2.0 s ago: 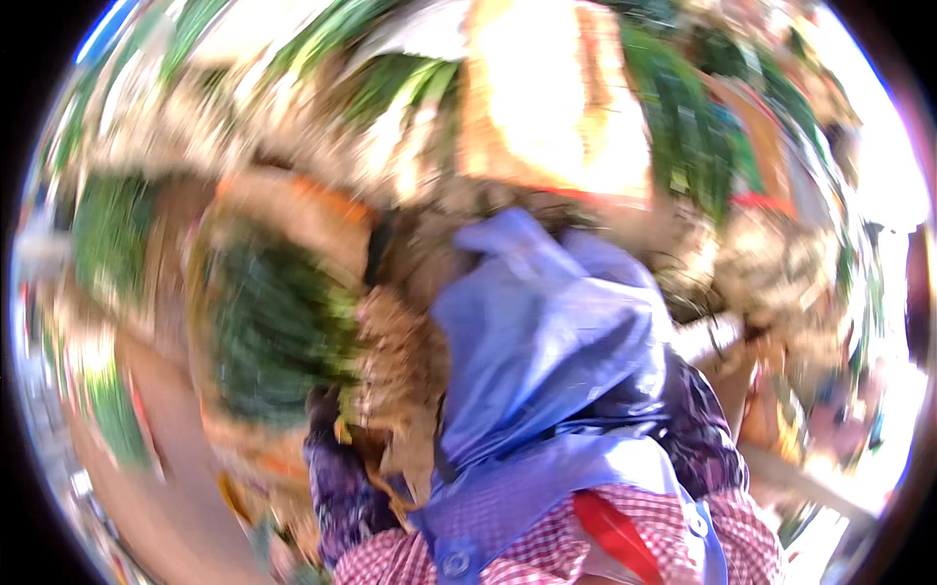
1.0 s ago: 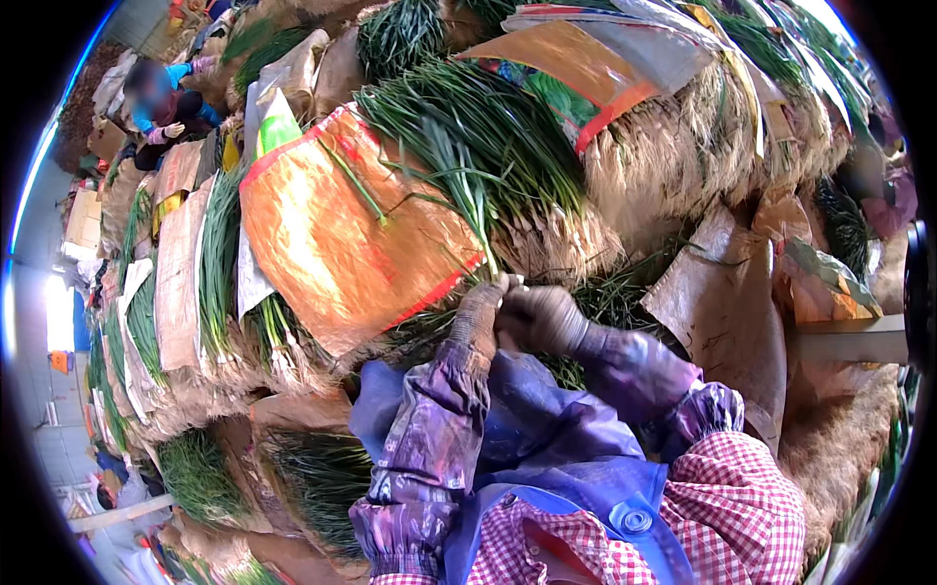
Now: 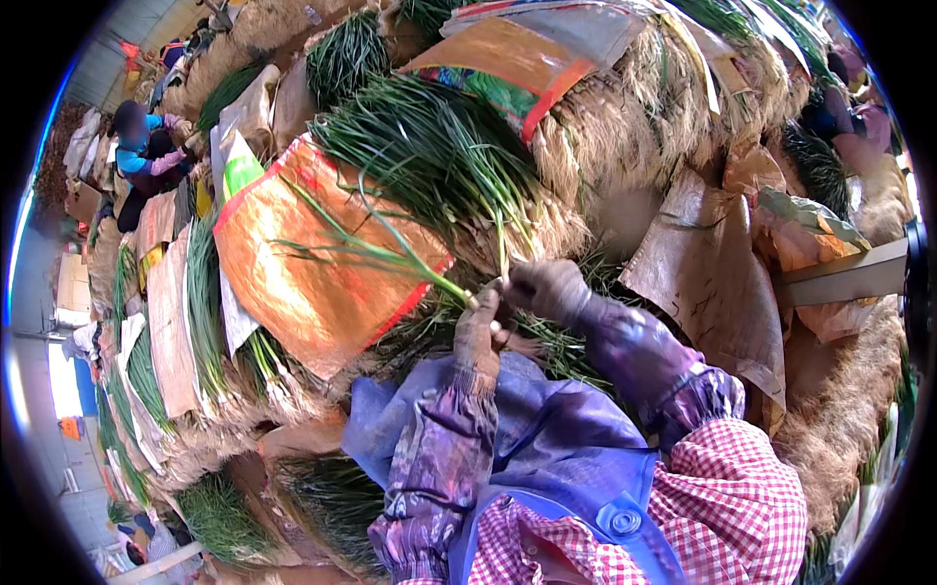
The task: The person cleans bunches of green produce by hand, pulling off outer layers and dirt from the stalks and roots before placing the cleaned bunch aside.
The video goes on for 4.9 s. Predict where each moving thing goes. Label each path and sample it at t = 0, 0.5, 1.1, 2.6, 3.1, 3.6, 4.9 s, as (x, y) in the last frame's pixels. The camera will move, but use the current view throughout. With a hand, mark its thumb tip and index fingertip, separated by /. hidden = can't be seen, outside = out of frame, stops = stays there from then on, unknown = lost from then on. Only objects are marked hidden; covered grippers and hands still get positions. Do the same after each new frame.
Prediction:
bunch of green onions: (425, 272) (456, 269) (465, 274) (458, 298) (426, 312) (415, 320) (425, 274)
left hand: (488, 291)/(495, 288) (485, 299)/(507, 298) (473, 313)/(492, 324) (483, 329)/(499, 334) (452, 332)/(474, 332) (471, 317)/(484, 303) (481, 287)/(487, 286)
right hand: (507, 296)/(520, 285) (518, 231)/(526, 232) (512, 230)/(511, 238) (481, 277)/(478, 289) (536, 305)/(539, 302) (519, 229)/(532, 219) (497, 322)/(500, 313)

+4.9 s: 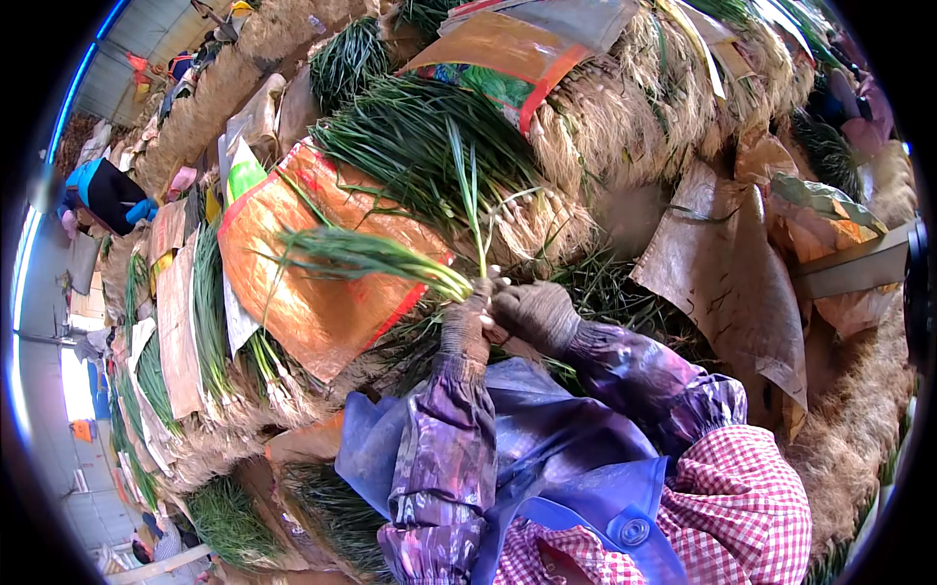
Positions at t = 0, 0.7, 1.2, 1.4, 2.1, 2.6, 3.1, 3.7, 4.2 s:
bunch of green onions: (425, 269) (370, 294) (422, 278) (431, 272) (417, 269) (426, 272) (431, 263) (410, 273) (428, 264)
left hand: (482, 283)/(489, 281) (411, 298)/(426, 272) (472, 290)/(474, 283) (477, 302)/(491, 305) (472, 286)/(472, 288) (472, 294)/(480, 308) (482, 284)/(484, 292) (458, 288)/(468, 283) (487, 289)/(482, 291)
right hand: (500, 318)/(502, 308) (513, 241)/(521, 233) (507, 242)/(499, 252) (465, 231)/(460, 242) (490, 230)/(501, 224) (462, 250)/(469, 252) (460, 221)/(466, 217) (507, 209)/(518, 204) (479, 230)/(480, 236)

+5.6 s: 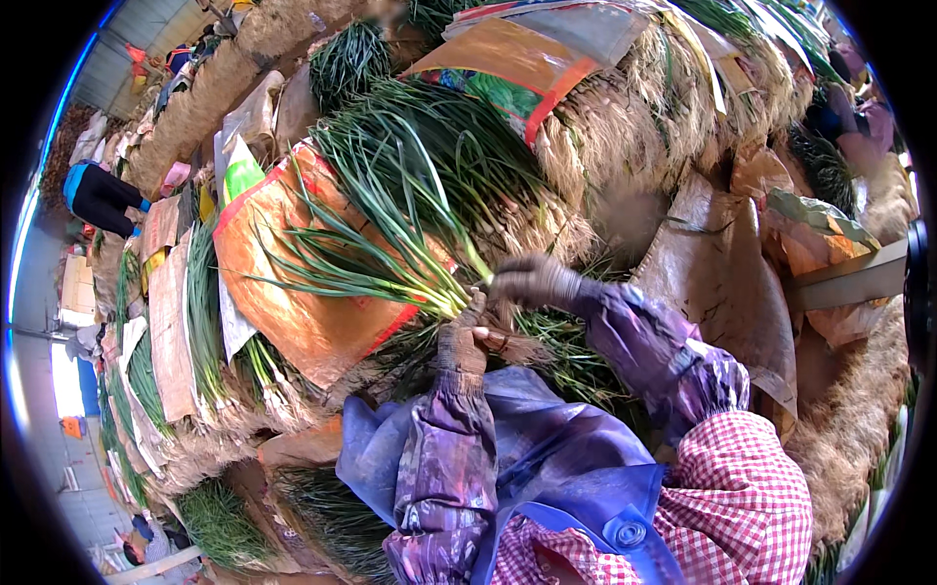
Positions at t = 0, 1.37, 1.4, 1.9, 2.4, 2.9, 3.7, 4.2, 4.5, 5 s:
bunch of green onions: (422, 278) (421, 270) (419, 273) (412, 285) (406, 277) (417, 278) (412, 292) (421, 285) (407, 290) (411, 279)
left hand: (483, 301)/(475, 297) (481, 292)/(478, 291) (482, 292)/(478, 292) (469, 314)/(468, 305) (457, 314)/(454, 290) (482, 317)/(480, 318) (468, 321)/(465, 316) (473, 325)/(480, 319) (468, 332)/(465, 326) (461, 315)/(469, 300)
right hand: (493, 285)/(493, 285) (503, 213)/(514, 206) (501, 218)/(512, 211) (459, 277)/(456, 278) (472, 221)/(485, 208) (465, 253)/(469, 255) (478, 307)/(483, 320) (490, 266)/(485, 275) (451, 280)/(457, 273) (502, 224)/(510, 216)

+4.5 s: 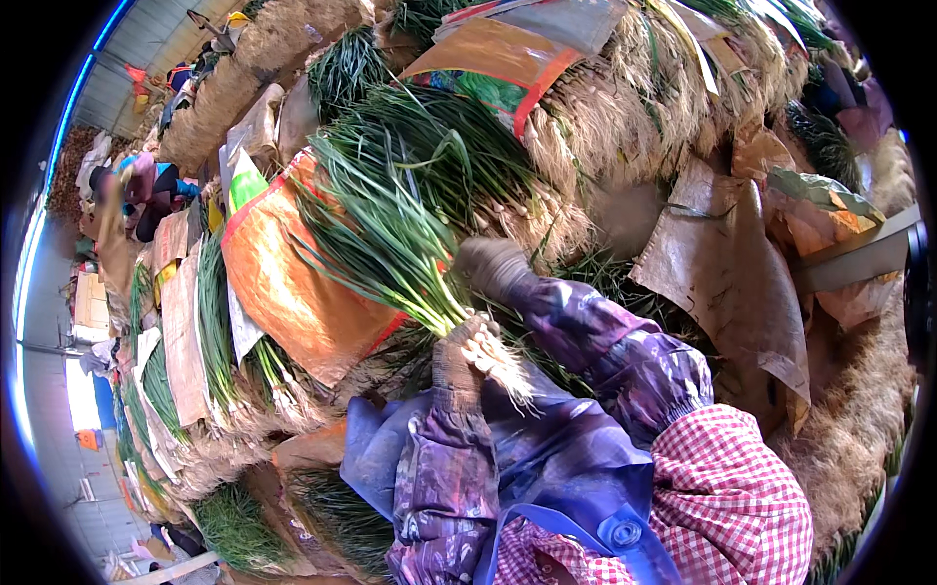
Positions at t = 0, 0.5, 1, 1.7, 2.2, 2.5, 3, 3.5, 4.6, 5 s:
bunch of green onions: (413, 278) (414, 266) (422, 270) (425, 268) (421, 261) (408, 262) (418, 267) (419, 254) (412, 278) (428, 269)
left hand: (474, 318)/(472, 312) (464, 299)/(472, 285) (478, 308)/(486, 307) (470, 316)/(471, 308) (474, 314)/(486, 307) (455, 312)/(463, 292) (467, 304)/(473, 300) (466, 297)/(473, 270) (467, 304)/(476, 296) (476, 308)/(481, 301)
right hand: (458, 268)/(465, 261) (509, 211)/(516, 203) (501, 290)/(498, 286) (544, 240)/(541, 246) (472, 295)/(476, 292) (537, 270)/(548, 266) (488, 301)/(492, 289) (522, 204)/(529, 197) (498, 298)/(507, 285) (463, 257)/(468, 263)

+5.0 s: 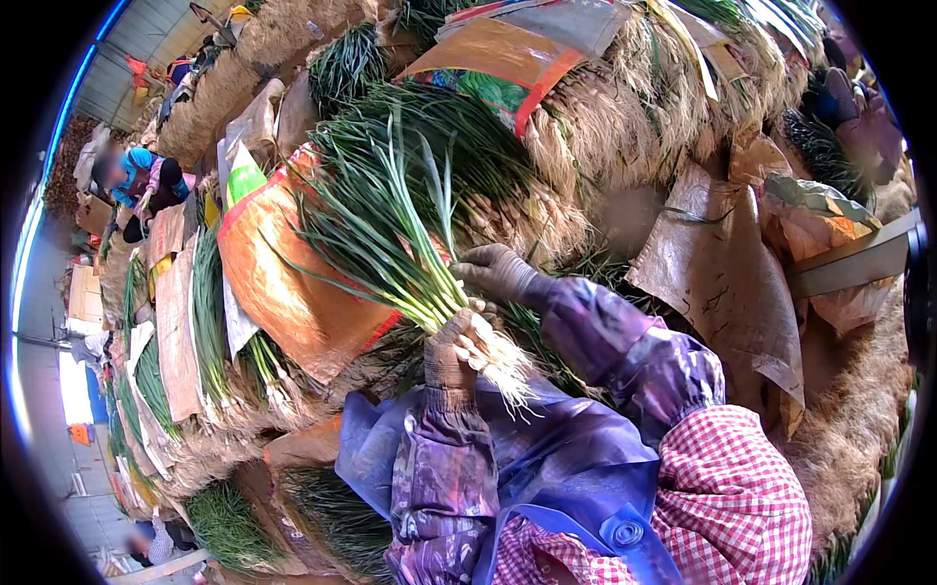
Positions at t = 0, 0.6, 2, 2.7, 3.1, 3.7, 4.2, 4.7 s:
bunch of green onions: (416, 275) (415, 268) (404, 285) (408, 278) (401, 268) (406, 284) (418, 287) (409, 301)
left hand: (464, 314)/(469, 307) (460, 307)/(469, 292) (438, 316)/(450, 301) (443, 315)/(462, 304) (428, 318)/(453, 305) (423, 319)/(443, 296) (442, 321)/(456, 307) (424, 327)/(438, 312)
right hand: (451, 264)/(456, 270) (509, 218)/(518, 216) (503, 239)/(516, 232) (497, 252)/(494, 255) (475, 242)/(456, 262) (479, 313)/(464, 300) (471, 350)/(472, 330) (529, 344)/(524, 316)

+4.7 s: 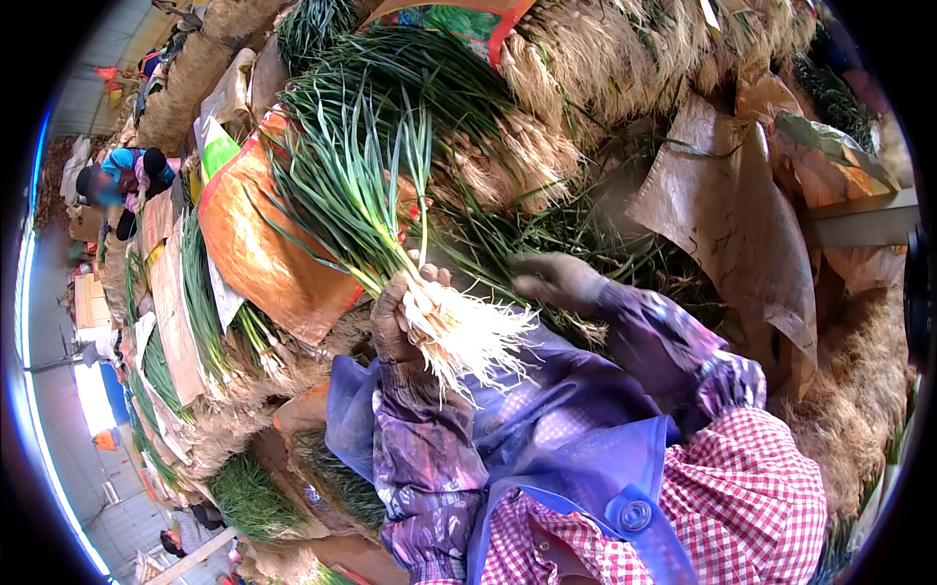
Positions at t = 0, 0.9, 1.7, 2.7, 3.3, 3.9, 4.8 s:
bunch of green onions: (381, 252) (232, 338) (290, 356) (393, 264) (387, 277) (381, 280) (380, 290)
left hand: (398, 279)/(415, 260) (259, 402)/(255, 335) (309, 401)/(310, 332) (432, 294)/(451, 282) (422, 325)/(438, 289) (419, 309)/(435, 295) (412, 331)/(425, 315)
right hand: (520, 288)/(515, 257) (555, 226)/(548, 226) (451, 366)/(449, 356) (475, 235)/(486, 237) (506, 241)/(512, 233) (438, 250)/(440, 227) (487, 286)/(497, 277)

